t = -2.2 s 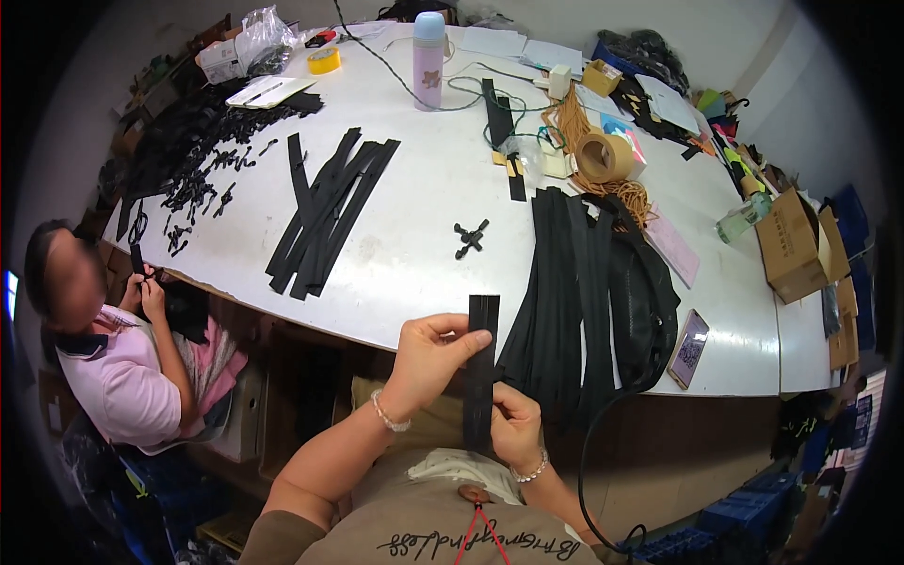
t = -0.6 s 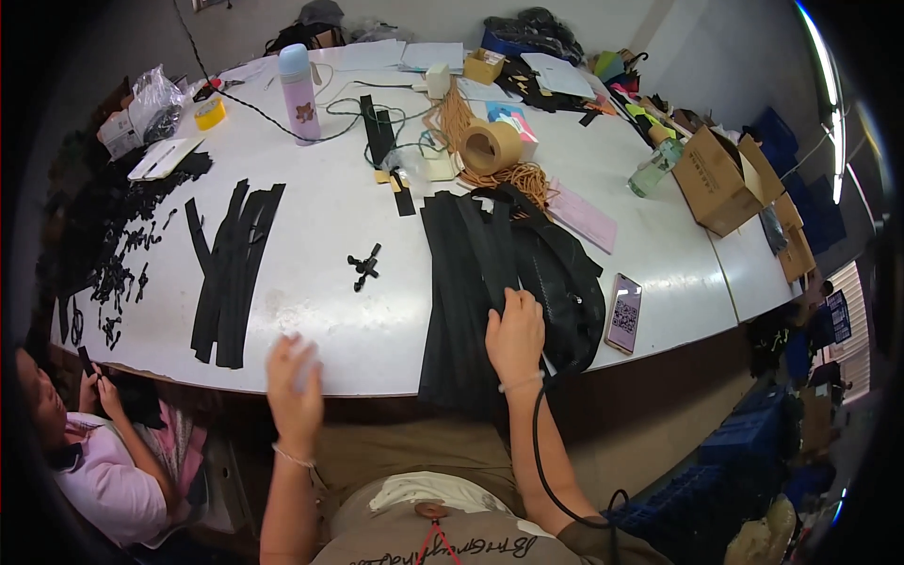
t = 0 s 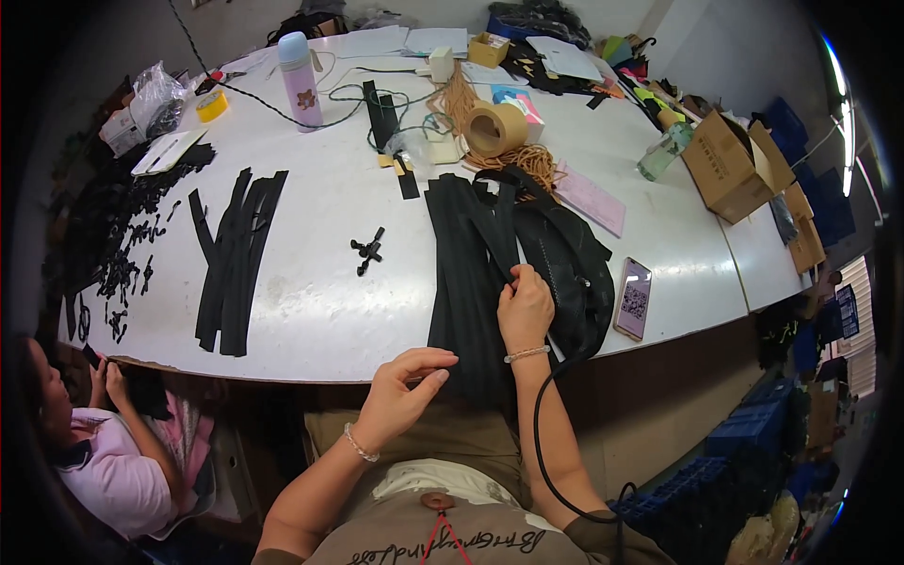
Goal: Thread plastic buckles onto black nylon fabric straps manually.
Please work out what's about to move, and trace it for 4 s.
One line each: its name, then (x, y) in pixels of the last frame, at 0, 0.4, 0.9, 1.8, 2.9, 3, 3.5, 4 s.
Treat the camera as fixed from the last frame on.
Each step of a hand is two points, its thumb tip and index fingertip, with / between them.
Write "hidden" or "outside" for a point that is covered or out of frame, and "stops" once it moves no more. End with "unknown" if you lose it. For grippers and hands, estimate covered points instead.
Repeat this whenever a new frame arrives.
black nylon zipper strap: (503, 257) (443, 330) (413, 404) (419, 411) (414, 380) (417, 375) (429, 394) (443, 375)
left hand: (443, 376)/(452, 363) (423, 336)/(424, 312) (413, 392)/(427, 384) (404, 382)/(418, 385) (403, 359)/(402, 355) (406, 356)/(406, 351) (376, 320)/(386, 312) (262, 534)/(269, 549)
right hand: (510, 282)/(516, 278) (471, 341)/(465, 323) (440, 353)/(438, 346) (431, 385)/(433, 388) (421, 370)/(415, 368) (412, 369)/(410, 372) (422, 361)/(431, 356) (435, 367)/(444, 361)

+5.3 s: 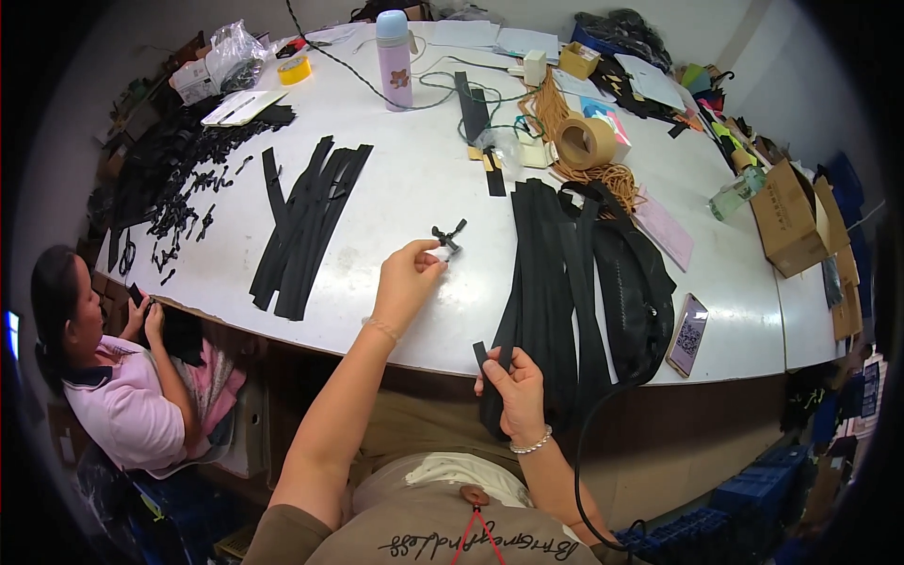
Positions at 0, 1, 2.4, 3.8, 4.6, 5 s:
black nylon zipper strap: (493, 395) (493, 416) (495, 424) (495, 423) (485, 441) (486, 445)
small black plastic slider buckle: (444, 254) (455, 354) (471, 365) (467, 402) (461, 407) (463, 410)
left hand: (442, 270)/(439, 250) (466, 378)/(473, 361) (469, 383)/(473, 375) (468, 394)/(475, 380) (461, 398)/(471, 393) (461, 397)/(475, 399)
right hand: (491, 364)/(494, 358) (484, 393)/(481, 393) (485, 401)/(486, 405) (492, 395)/(491, 395) (473, 413)/(473, 417) (476, 412)/(475, 421)

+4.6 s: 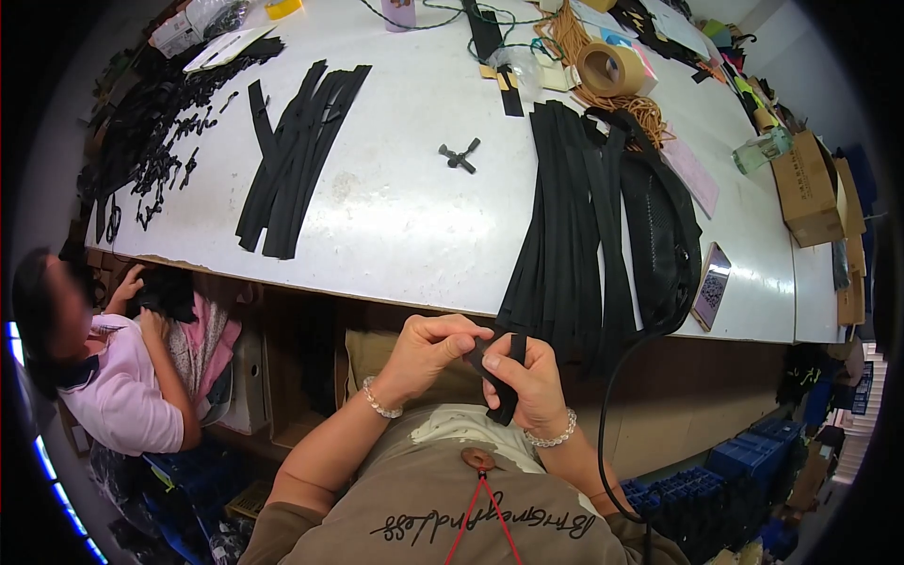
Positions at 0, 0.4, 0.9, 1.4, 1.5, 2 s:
left hand: (476, 342)/(487, 337) (476, 342)/(491, 343) (472, 352)/(486, 353) (473, 358)/(486, 342) (472, 360)/(486, 343) (475, 364)/(490, 339)

